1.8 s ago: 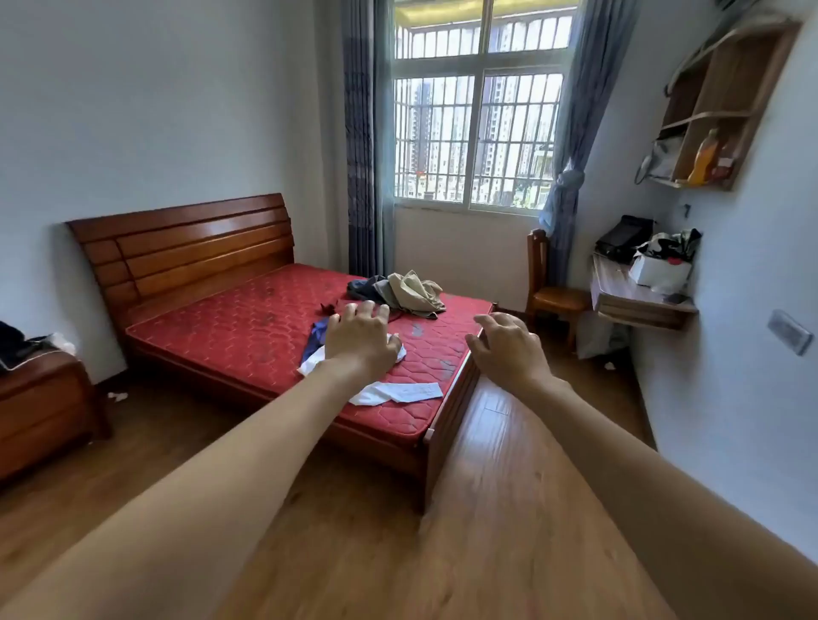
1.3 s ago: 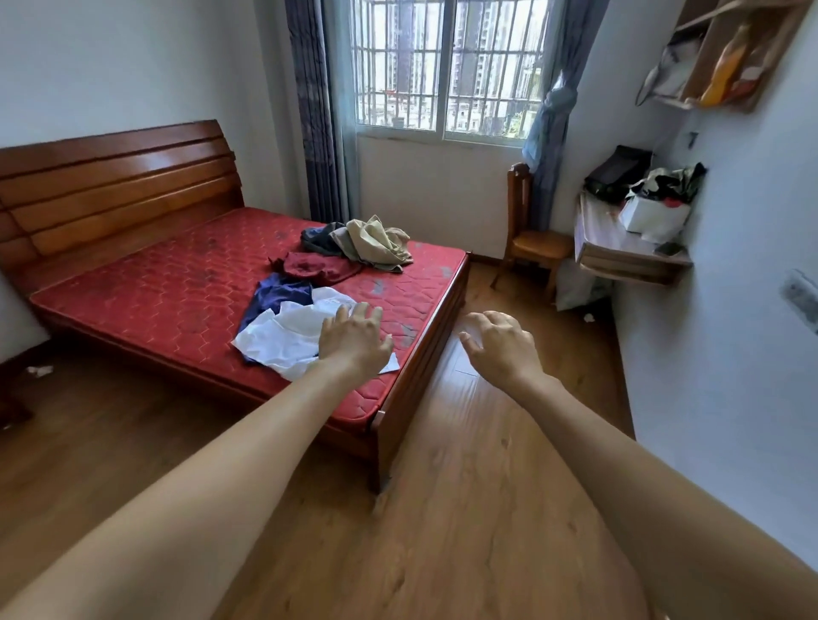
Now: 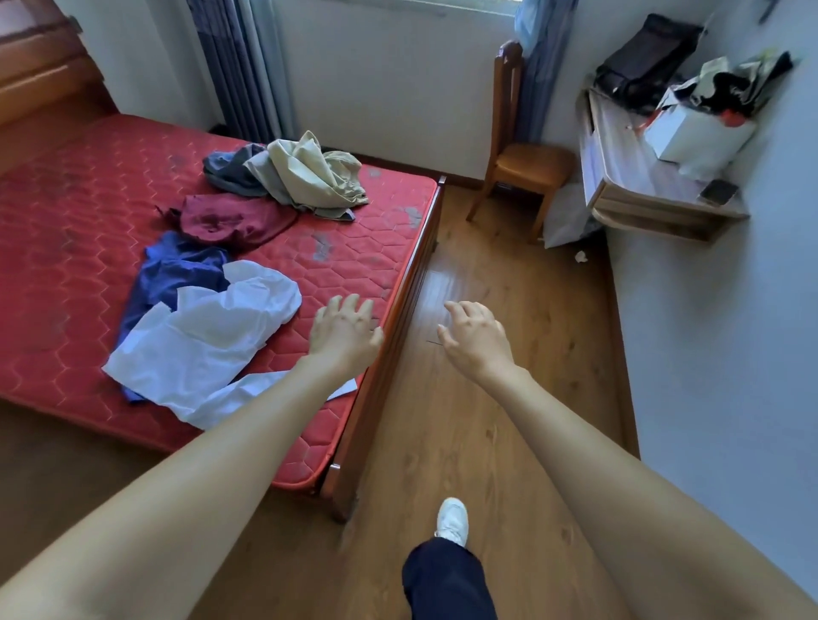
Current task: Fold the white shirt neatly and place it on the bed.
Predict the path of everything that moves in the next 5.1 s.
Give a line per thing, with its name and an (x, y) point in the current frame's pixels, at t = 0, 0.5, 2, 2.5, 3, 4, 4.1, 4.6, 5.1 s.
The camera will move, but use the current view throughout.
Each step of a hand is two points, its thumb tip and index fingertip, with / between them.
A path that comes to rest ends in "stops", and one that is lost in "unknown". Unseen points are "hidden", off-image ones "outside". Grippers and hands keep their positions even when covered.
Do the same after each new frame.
white long-sleeved shirt: (204, 343) (204, 343) (204, 343) (204, 343) (220, 349) (291, 316) (306, 312) (322, 308) (322, 300)
left hand: (376, 323)/(367, 304) (432, 219)/(418, 207) (303, 217)/(283, 221) (243, 286)/(221, 288) (235, 338)/(206, 352) (332, 316)/(334, 309) (348, 310)/(349, 303) (342, 316)/(322, 320) (321, 340)/(317, 338)
right hand: (441, 321)/(449, 300) (484, 212)/(486, 200) (314, 189)/(298, 188) (253, 263)/(235, 260) (230, 317)/(205, 311) (337, 273)/(331, 274) (351, 269)/(346, 270) (345, 285)/(327, 283) (312, 330)/(302, 334)

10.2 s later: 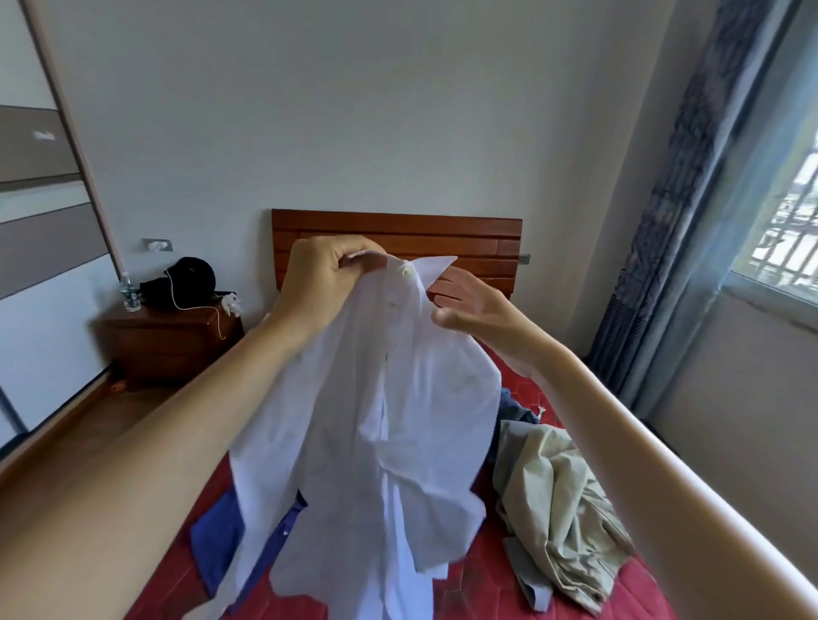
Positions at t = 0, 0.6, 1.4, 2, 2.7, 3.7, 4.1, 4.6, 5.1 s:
white long-sleeved shirt: (377, 435) (364, 465) (404, 444) (353, 427) (409, 439) (420, 463) (405, 441) (405, 436) (398, 449)
left hand: (374, 256)/(385, 258) (357, 350)/(358, 325) (390, 277)/(394, 265) (319, 287)/(322, 243) (360, 298)/(348, 322) (394, 274)/(401, 294) (403, 260)/(396, 286) (410, 289)/(417, 287) (393, 333)/(383, 322)
right hand: (430, 319)/(423, 274) (423, 279)/(391, 269) (456, 349)/(458, 343) (415, 299)/(415, 305) (451, 292)/(454, 300) (430, 280)/(427, 291) (419, 315)/(390, 280) (411, 291)/(406, 264) (423, 279)/(425, 272)

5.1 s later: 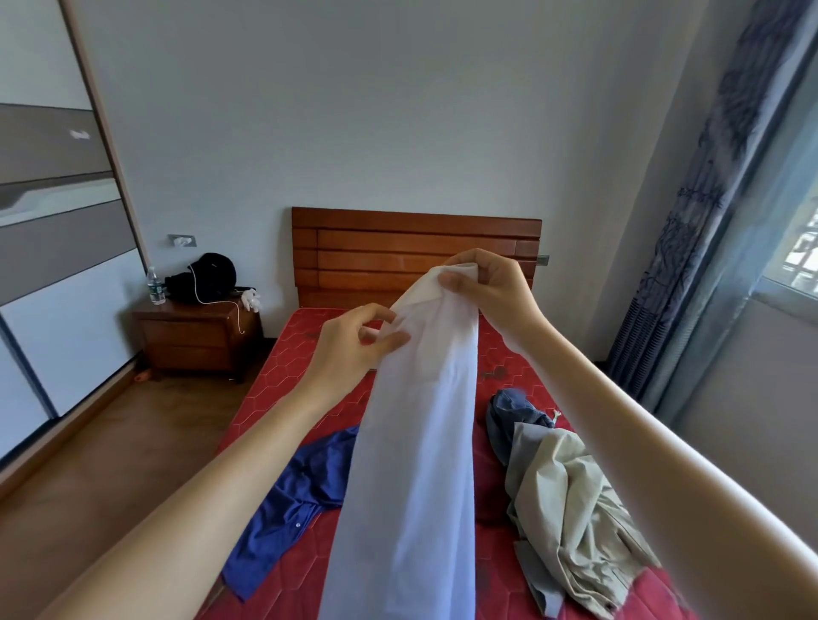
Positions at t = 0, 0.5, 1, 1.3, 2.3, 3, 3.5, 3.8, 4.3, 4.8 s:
white long-sleeved shirt: (412, 447) (425, 454) (433, 458) (436, 463) (474, 417) (508, 459) (478, 494) (443, 550) outside outside
left hand: (409, 332)/(400, 321) (390, 313)/(393, 318) (448, 315)/(446, 307) (444, 304)/(444, 297) (440, 424)/(424, 387) (455, 434)/(447, 441) (386, 461)/(379, 468) (332, 568)/(326, 592) outside (323, 579)/(307, 589)
right hand: (440, 279)/(443, 272) (461, 288)/(464, 281) (452, 296)/(453, 289) (437, 303)/(440, 294) (513, 246)/(520, 247) (542, 261)/(548, 260) (547, 337)/(551, 339) (486, 421)/(491, 418) (474, 474)/(480, 471) (446, 496)/(447, 496)

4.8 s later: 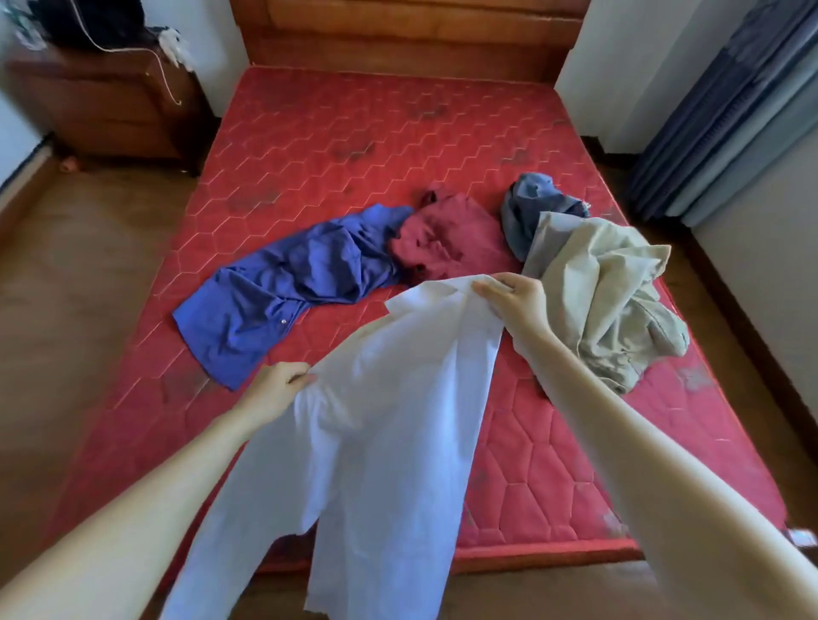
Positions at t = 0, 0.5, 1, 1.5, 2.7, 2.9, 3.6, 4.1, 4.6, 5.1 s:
white long-sleeved shirt: (390, 435) (400, 402) (416, 377) (415, 389) (385, 414) (369, 417) (371, 421) (368, 418) (369, 415) (340, 425)
left hand: (313, 378)/(293, 390) (349, 348)/(349, 359) (372, 326)/(371, 331) (391, 362)/(388, 350) (263, 439)/(247, 440) (257, 438)/(253, 449) (247, 448)/(257, 451) (232, 475)/(229, 480) (218, 484)/(220, 460) (184, 463)/(192, 459)
right hand: (474, 285)/(475, 286) (453, 311)/(453, 310) (466, 295)/(469, 293) (409, 335)/(405, 318) (301, 440)/(315, 416) (247, 467)/(269, 444) (246, 466)/(249, 474) (275, 466)/(266, 470) (259, 479)/(280, 465) (212, 487)/(203, 509)

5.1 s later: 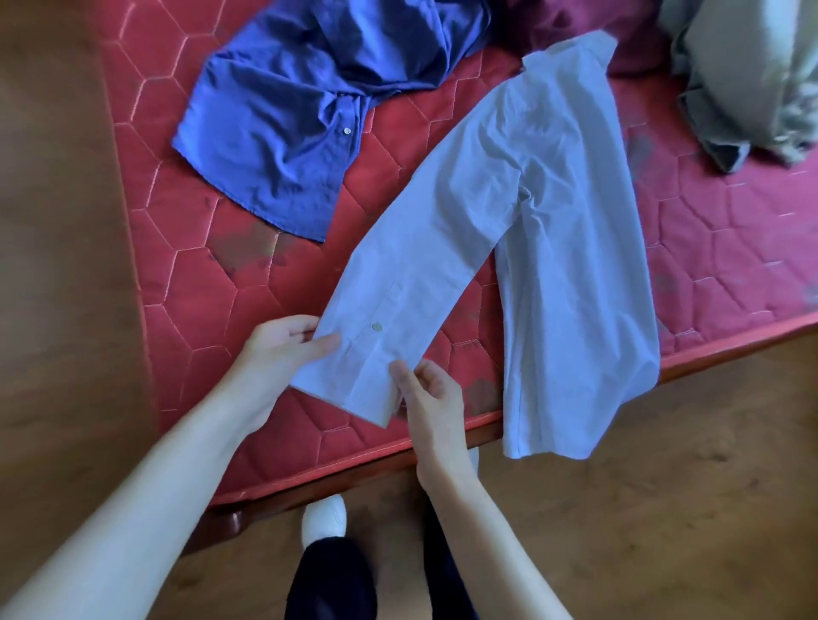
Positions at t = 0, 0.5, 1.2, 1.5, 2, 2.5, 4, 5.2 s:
white long-sleeved shirt: (537, 243) (518, 259) (527, 236) (527, 236) (527, 236) (527, 236) (535, 242) (545, 263)
left hand: (340, 339)/(346, 333) (254, 378)/(254, 357) (323, 367)/(324, 331) (321, 364)/(320, 327) (483, 265)/(472, 233) (469, 234)/(465, 200) (551, 313)/(547, 310) (542, 386)/(524, 398)
right hand: (396, 362)/(397, 391) (330, 398)/(332, 398) (378, 309)/(365, 278) (417, 249)/(411, 213) (546, 204)/(550, 174) (561, 215)/(568, 184) (619, 317)/(631, 324) (617, 408)/(615, 395)

